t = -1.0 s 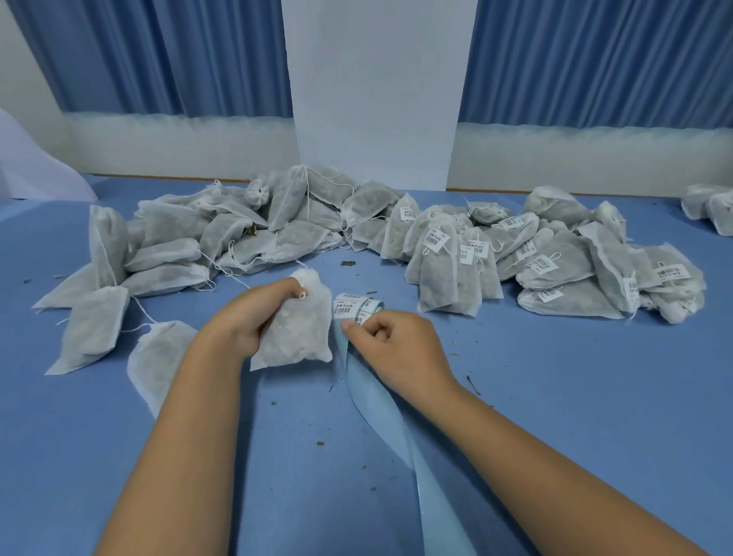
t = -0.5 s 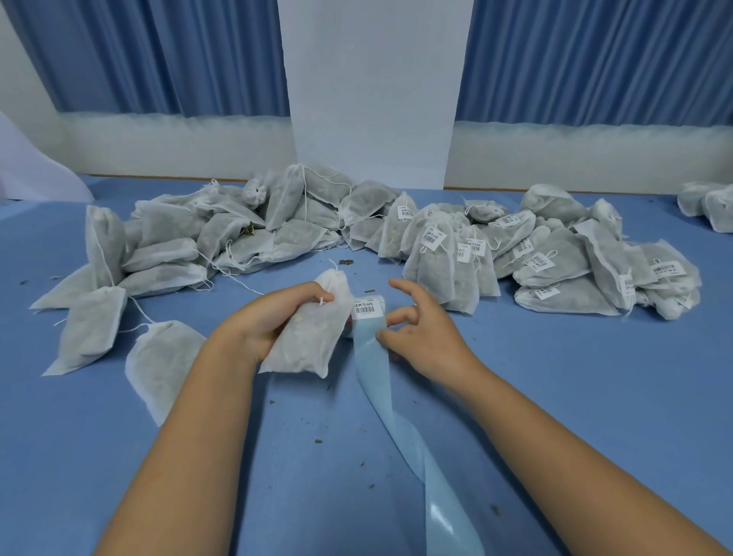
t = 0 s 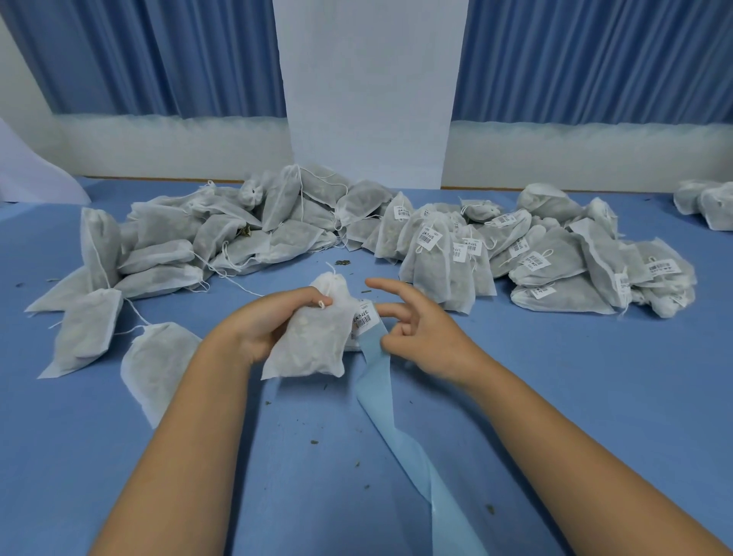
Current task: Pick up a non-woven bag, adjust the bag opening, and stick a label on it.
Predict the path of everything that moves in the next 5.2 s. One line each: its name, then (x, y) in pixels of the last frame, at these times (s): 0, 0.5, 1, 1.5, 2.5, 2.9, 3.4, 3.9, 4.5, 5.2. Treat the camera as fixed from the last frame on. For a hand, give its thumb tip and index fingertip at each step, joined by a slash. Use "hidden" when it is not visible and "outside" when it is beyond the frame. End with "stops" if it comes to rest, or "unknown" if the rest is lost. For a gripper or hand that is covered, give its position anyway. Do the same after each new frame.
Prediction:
white non-woven drawstring bag: (313, 332) (317, 329) (318, 323) (322, 325) (376, 342) (376, 345) (379, 346) (381, 341) (377, 340) (384, 321)
label roll with blue backing strip: (363, 332) (368, 329) (367, 333) (368, 329) (388, 410) (386, 409) (389, 409) (385, 404) (379, 404) (383, 385)
white barcode label: (364, 318) (371, 313) (374, 317) (372, 316) (378, 309) (380, 306) (383, 309) (377, 305) (379, 308) (391, 289)
left hand: (331, 306)/(344, 315) (333, 300)/(350, 306) (339, 298)/(360, 300) (344, 304)/(353, 298) (378, 326)/(383, 316) (375, 326)/(382, 313) (386, 322)/(387, 317) (365, 292)/(378, 313) (371, 300)/(381, 311) (371, 280)/(381, 294)
right hand: (384, 340)/(366, 282) (390, 338)/(367, 297) (373, 322)/(377, 303) (378, 317)/(375, 311) (398, 279)/(412, 251) (385, 295)/(383, 300) (378, 308)/(384, 304) (382, 297)/(389, 301) (385, 304)/(386, 316) (393, 299)/(392, 309)

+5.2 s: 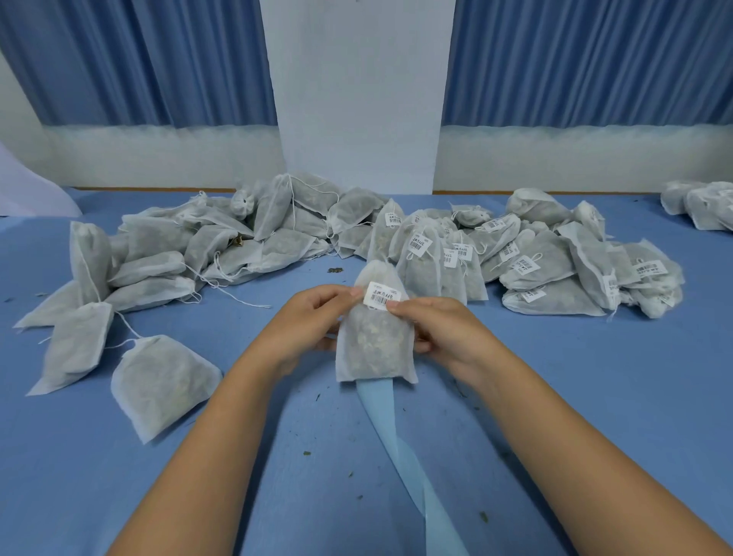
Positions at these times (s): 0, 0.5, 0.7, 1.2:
white non-woven drawstring bag: (376, 329) (428, 317) (422, 316) (428, 284)
label roll with blue backing strip: (376, 393) (368, 335) (370, 340) (360, 334)
white barcode label: (381, 297) (431, 293) (430, 299) (436, 268)
left hand: (361, 288)/(372, 302) (379, 295)/(371, 283) (382, 281)/(383, 288) (339, 276)/(354, 283)
right hand: (384, 307)/(383, 316) (425, 296)/(436, 293) (420, 304)/(437, 272) (432, 270)/(439, 246)

